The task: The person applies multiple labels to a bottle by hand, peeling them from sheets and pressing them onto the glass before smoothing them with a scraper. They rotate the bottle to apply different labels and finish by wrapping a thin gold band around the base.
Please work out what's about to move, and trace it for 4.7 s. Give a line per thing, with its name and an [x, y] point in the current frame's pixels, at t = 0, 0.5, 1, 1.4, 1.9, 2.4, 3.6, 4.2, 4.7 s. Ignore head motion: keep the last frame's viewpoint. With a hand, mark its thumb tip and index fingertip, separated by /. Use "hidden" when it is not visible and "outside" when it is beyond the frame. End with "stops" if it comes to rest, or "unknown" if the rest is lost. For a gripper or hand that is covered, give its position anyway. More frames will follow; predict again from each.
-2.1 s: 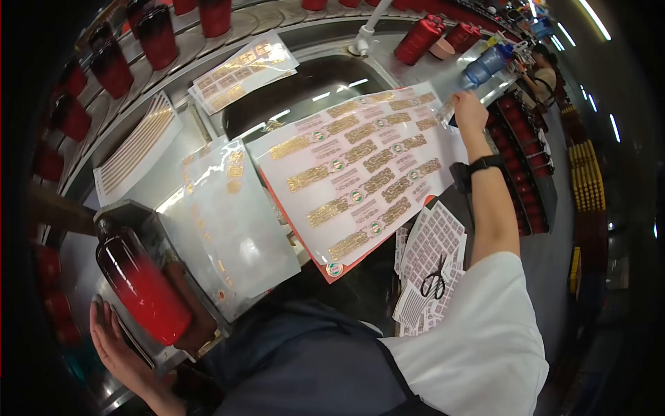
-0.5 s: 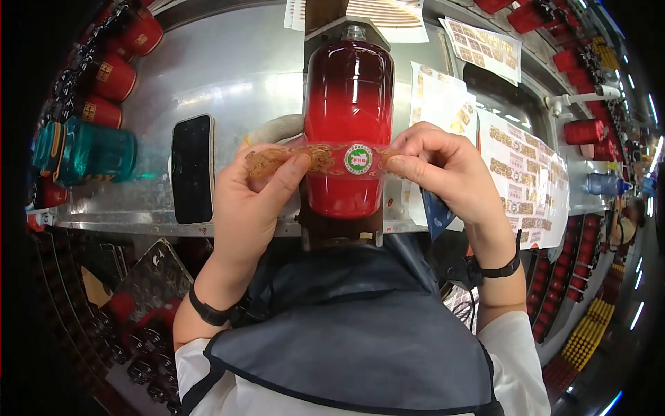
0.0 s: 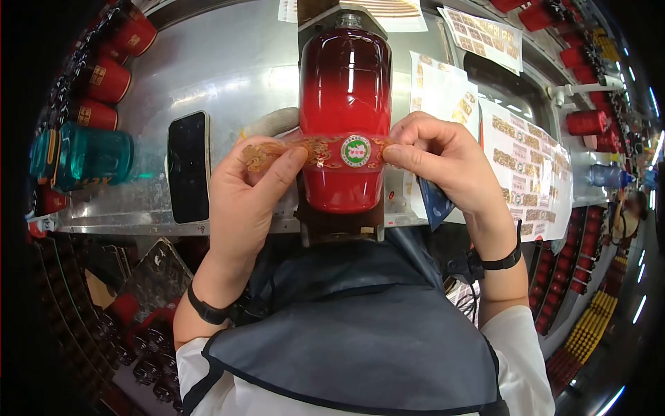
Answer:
blue scraper: [436, 203] [434, 199] [437, 197] [437, 197] [432, 193] [415, 160] [443, 115] [426, 115] [452, 83]
left hand: [293, 156]/[292, 149] [292, 151]/[292, 136] [356, 222]/[313, 94] [362, 203]/[309, 88] [347, 152]/[304, 87] [336, 143]/[322, 97] [323, 150]/[320, 107] [353, 202]/[308, 87] [336, 196]/[305, 80]
right hand: [385, 154]/[390, 157] [386, 151]/[391, 154] [393, 146]/[392, 151] [393, 148]/[396, 150] [392, 144]/[395, 152] [416, 171]/[411, 125] [441, 118]/[442, 100] [417, 136]/[407, 111] [438, 105]/[430, 84]

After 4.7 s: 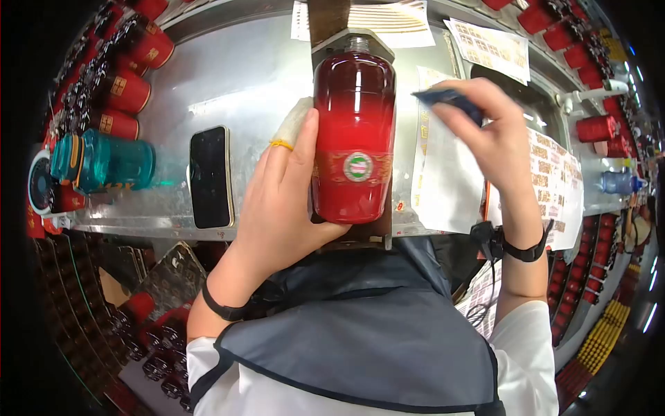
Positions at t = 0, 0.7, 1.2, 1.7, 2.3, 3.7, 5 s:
blue scraper: [450, 102] [450, 157] [436, 163] [360, 234] [417, 189] [352, 220] [378, 198]
left hand: [346, 207]/[314, 106] [367, 197]/[315, 109] [346, 161]/[316, 109] [365, 213]/[306, 105] [350, 188]/[304, 106] [368, 218]/[309, 113] [365, 223]/[308, 110]
right hand: [437, 123]/[430, 103] [446, 159]/[450, 129] [434, 164]/[436, 134] [391, 238]/[364, 217] [415, 202]/[407, 173] [382, 242]/[342, 217] [406, 217]/[380, 186]

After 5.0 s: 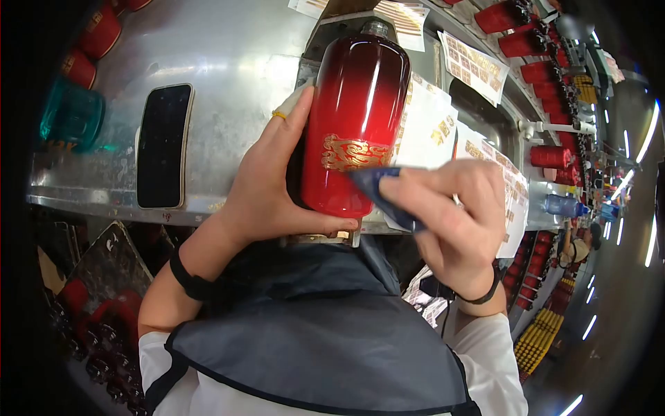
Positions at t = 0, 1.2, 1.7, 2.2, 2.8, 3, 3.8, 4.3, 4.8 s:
blue scraper: [384, 194] [350, 197] [398, 196] [359, 185] [384, 199] [372, 180] [370, 194] [335, 187] [387, 194]
left hand: [346, 218]/[313, 82] [344, 217]/[310, 81] [348, 218]/[320, 83] [350, 212]/[318, 84] [346, 217]/[317, 83] [350, 214]/[319, 84] [347, 202]/[329, 103] [347, 206]/[314, 88] [352, 216]/[317, 81]
right hand: [408, 217]/[394, 183] [382, 230]/[354, 195] [408, 217]/[397, 183] [390, 216]/[370, 183] [406, 230]/[386, 192] [387, 220]/[365, 177] [387, 216]/[370, 180] [367, 220]/[342, 185] [399, 212]/[389, 184]

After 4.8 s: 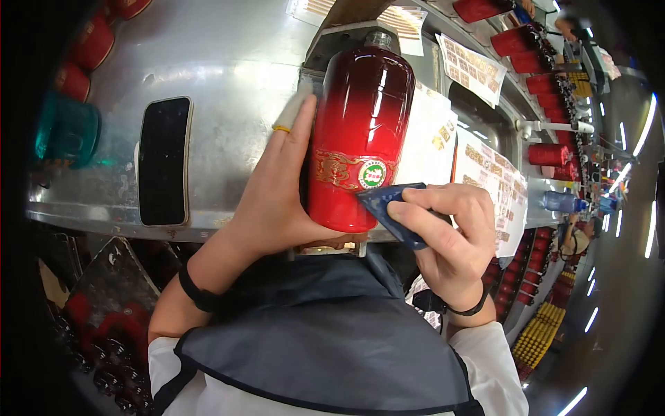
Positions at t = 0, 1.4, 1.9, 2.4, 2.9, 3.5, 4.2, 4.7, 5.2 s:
red glass bottle: [362, 133] [361, 134] [359, 134] [347, 133] [343, 132] [369, 132] [362, 133] stops
gold band label with green emblem: [359, 172] [359, 173] [349, 171] [339, 170] [335, 170] [362, 175] [366, 176] [373, 183] [371, 177]
blue scraper: [395, 210] [430, 163] [435, 190] [449, 167] [483, 142] [471, 150] [456, 133] [443, 134] [441, 132]
gold Chinese-character label: [443, 135] [443, 135] [443, 135] [443, 135] [443, 135] [448, 133] [394, 111] [390, 106] [388, 106]
left hand: [359, 229]/[321, 96] [349, 219]/[322, 99] [346, 221]/[325, 104] [340, 218]/[325, 114] [336, 219]/[320, 118] [372, 202]/[318, 75] [364, 120]/[324, 69] [389, 152]/[326, 63] [385, 141]/[328, 65]
right hand: [406, 226]/[397, 202] [421, 163]/[422, 151] [426, 193]/[430, 168] [438, 176]/[440, 154] [491, 120]/[480, 120] [453, 127]/[455, 132] [413, 98]/[419, 89] [404, 95]/[413, 86] [401, 85]/[410, 85]

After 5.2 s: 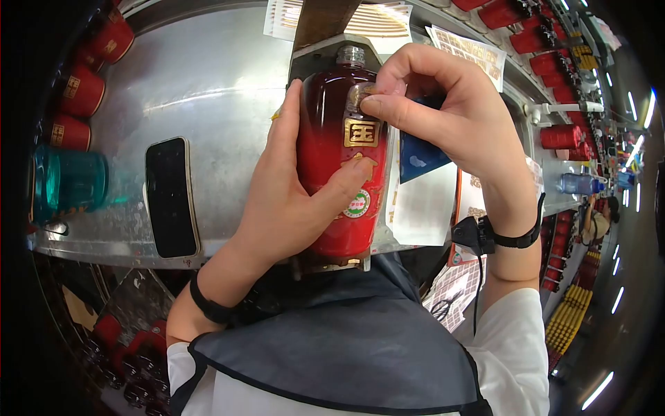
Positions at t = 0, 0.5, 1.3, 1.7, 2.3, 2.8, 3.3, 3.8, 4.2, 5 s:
gold band label with green emblem: [356, 203] [356, 203] [351, 204] [357, 202] [357, 203] [353, 203] [344, 203] [343, 202] [329, 204] hidden
blue scraper: [422, 151] [422, 151] [424, 161] [418, 165] [435, 133] [427, 79] [372, 155] [369, 231] [383, 206] [407, 149]
left hand: [364, 167]/[303, 91] [365, 167]/[304, 89] [342, 120]/[308, 64] [355, 96]/[339, 62] [361, 102]/[339, 63] [358, 104]/[335, 67] [348, 256]/[285, 92] [343, 262]/[294, 121] [348, 256]/[325, 149] [355, 253]/[349, 217]
right hand: [370, 107]/[383, 103] [368, 106]/[381, 102] [383, 102]/[384, 70] [378, 105]/[378, 73] [423, 62]/[397, 59] [423, 70]/[418, 41] [400, 196]/[377, 174] [403, 248]/[375, 227] [405, 232]/[381, 207] [397, 166]/[403, 134]

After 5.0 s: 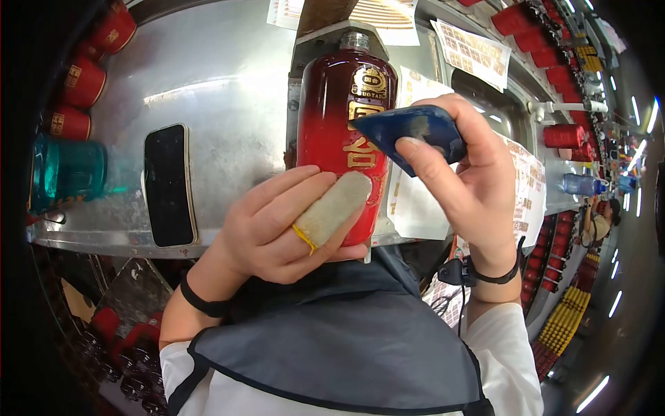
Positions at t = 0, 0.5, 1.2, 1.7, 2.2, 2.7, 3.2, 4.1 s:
blue scraper: [412, 135] [397, 155] [377, 171] [365, 181] [372, 146] [381, 144] [400, 101] [376, 129]
left hand: [356, 243]/[350, 205] [354, 242]/[348, 213] [337, 229]/[345, 210] [335, 219]/[335, 211] [338, 231]/[351, 201] [354, 226]/[354, 197] [351, 232]/[352, 196] [351, 228]/[340, 188]
right hand: [401, 152]/[408, 119] [395, 166]/[393, 139] [402, 212]/[380, 164] [406, 201]/[375, 160] [409, 179]/[384, 129] [415, 171]/[396, 125] [423, 118]/[409, 81] [409, 152]/[391, 123]

